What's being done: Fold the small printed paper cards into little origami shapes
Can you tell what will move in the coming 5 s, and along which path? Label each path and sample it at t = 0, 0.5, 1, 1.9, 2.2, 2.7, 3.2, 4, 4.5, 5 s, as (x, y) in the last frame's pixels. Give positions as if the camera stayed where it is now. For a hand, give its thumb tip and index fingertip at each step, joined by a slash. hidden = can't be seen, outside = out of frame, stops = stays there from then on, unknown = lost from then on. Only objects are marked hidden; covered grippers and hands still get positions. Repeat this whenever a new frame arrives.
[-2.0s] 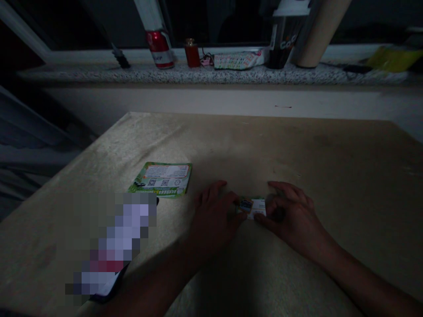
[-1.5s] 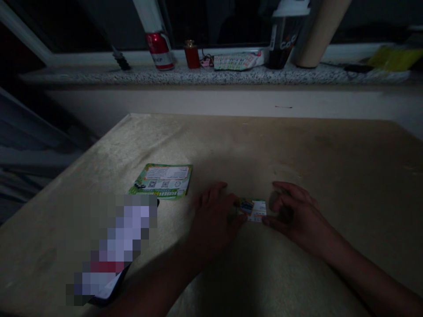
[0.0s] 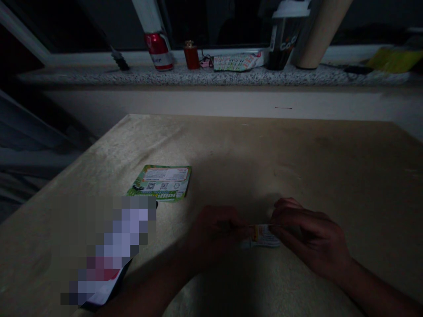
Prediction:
small folded printed paper card: (260, 235) (260, 240) (257, 240) (258, 236) (265, 234) (265, 228) (258, 219) (256, 238) (256, 234) (254, 218)
left hand: (252, 232)/(248, 239) (252, 230)/(254, 234) (256, 231)/(259, 238) (253, 231)/(259, 231) (250, 238)/(263, 237) (248, 235)/(258, 230) (251, 222)/(252, 214) (249, 222)/(250, 217) (232, 211)/(236, 206) (260, 250)/(263, 243)
right hand: (274, 228)/(272, 232) (274, 232)/(271, 236) (265, 232)/(266, 236) (265, 231)/(260, 229) (267, 234)/(264, 236) (269, 230)/(262, 223) (268, 224)/(267, 216) (267, 230)/(259, 208) (264, 224)/(259, 223) (263, 219)/(261, 222)

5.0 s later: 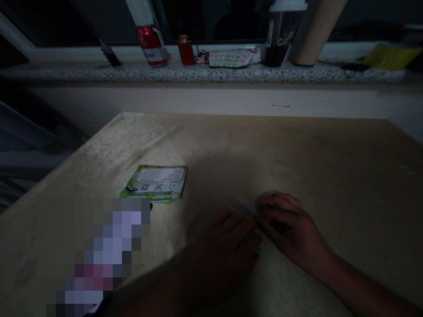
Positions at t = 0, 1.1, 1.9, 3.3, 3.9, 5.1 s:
left hand: (257, 251)/(260, 244) (251, 243)/(259, 240) (252, 240)/(258, 235) (250, 219)/(244, 220) (250, 218)/(244, 220) (250, 218)/(241, 217)
right hand: (260, 219)/(258, 222) (268, 224)/(260, 210) (269, 224)/(259, 211) (268, 224)/(259, 210) (268, 224)/(260, 210) (268, 226)/(256, 210)

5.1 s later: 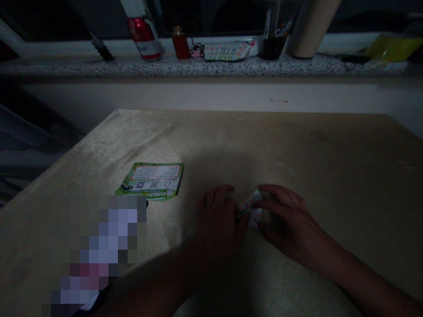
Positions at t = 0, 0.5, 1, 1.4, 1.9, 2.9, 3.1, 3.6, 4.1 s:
small folded printed paper card: (251, 210) (252, 209) (253, 209) (252, 209) (251, 209) (250, 210) (251, 211) (248, 210) (255, 222)
left hand: (246, 214)/(238, 214) (245, 216)/(246, 212) (249, 224)/(246, 209) (259, 226)/(247, 205) (250, 223)/(244, 212) (240, 233)/(249, 217) (241, 227)/(249, 214) (247, 234)/(247, 226) (247, 246)/(260, 230)
right hand: (265, 223)/(252, 207) (264, 225)/(246, 209) (268, 224)/(246, 210) (271, 224)/(247, 212) (264, 221)/(246, 210) (263, 222)/(253, 204) (262, 225)/(252, 204) (264, 214)/(256, 204) (259, 218)/(252, 214)

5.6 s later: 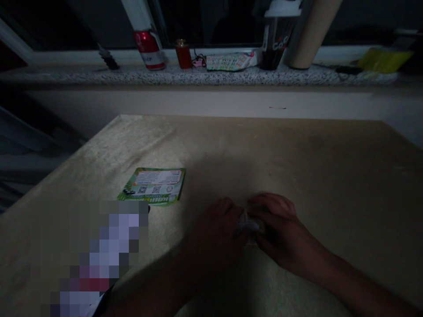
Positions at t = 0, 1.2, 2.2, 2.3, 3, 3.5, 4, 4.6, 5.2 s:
small folded printed paper card: (250, 225) (251, 222) (258, 221) (258, 219) (258, 224) (257, 224) (259, 221) (260, 223) (261, 220)
left hand: (247, 231)/(245, 222) (247, 224)/(246, 222) (243, 228)/(254, 229) (242, 227)/(254, 228) (253, 229)/(257, 231) (238, 215)/(243, 217) (246, 222)/(251, 217) (254, 225)/(256, 230) (223, 202)/(227, 203)
right hand: (259, 232)/(246, 217) (260, 223)/(255, 226) (268, 217)/(264, 221) (271, 214)/(264, 217) (266, 225)/(259, 223) (272, 226)/(266, 229) (273, 223)/(268, 226) (269, 228)/(263, 233) (282, 229)/(275, 232)

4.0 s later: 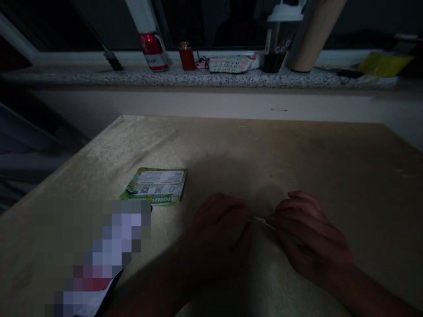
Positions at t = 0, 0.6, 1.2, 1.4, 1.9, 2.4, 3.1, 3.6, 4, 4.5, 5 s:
small folded printed paper card: (262, 222) (262, 224) (264, 220) (265, 223) (267, 227) (263, 220) (249, 223) (248, 222) (245, 223) (244, 222) (243, 217)
left hand: (249, 222)/(253, 218) (256, 226)/(258, 230) (225, 202)/(230, 203) (253, 226)/(257, 217) (258, 230)/(265, 232) (247, 228)/(257, 229) (237, 221)/(246, 214) (237, 227)/(249, 215) (242, 234)/(250, 216) (238, 233)/(251, 216) (240, 231)/(245, 225)
right hand: (275, 224)/(271, 226) (271, 228)/(266, 233) (284, 230)/(278, 232) (274, 225)/(269, 226) (273, 227)/(268, 229) (275, 214)/(274, 218) (257, 237)/(249, 225) (254, 238)/(243, 226) (254, 235)/(241, 225) (255, 234)/(243, 224) (255, 231)/(242, 224)

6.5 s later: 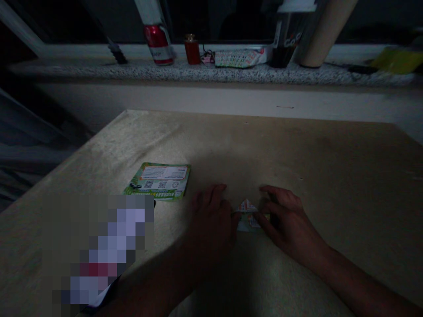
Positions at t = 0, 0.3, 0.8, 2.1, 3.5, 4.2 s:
small folded printed paper card: (247, 216) (247, 216) (249, 215) (248, 217) (262, 232) (265, 226)
left hand: (235, 212)/(230, 211) (236, 213)/(229, 212) (240, 215)/(231, 212) (227, 217)/(232, 207) (265, 219)/(260, 221) (267, 238)/(257, 219)
right hand: (260, 214)/(262, 218) (259, 213)/(262, 218) (254, 216)/(262, 219) (267, 218)/(263, 209) (261, 236)/(264, 245) (265, 235)/(261, 238)

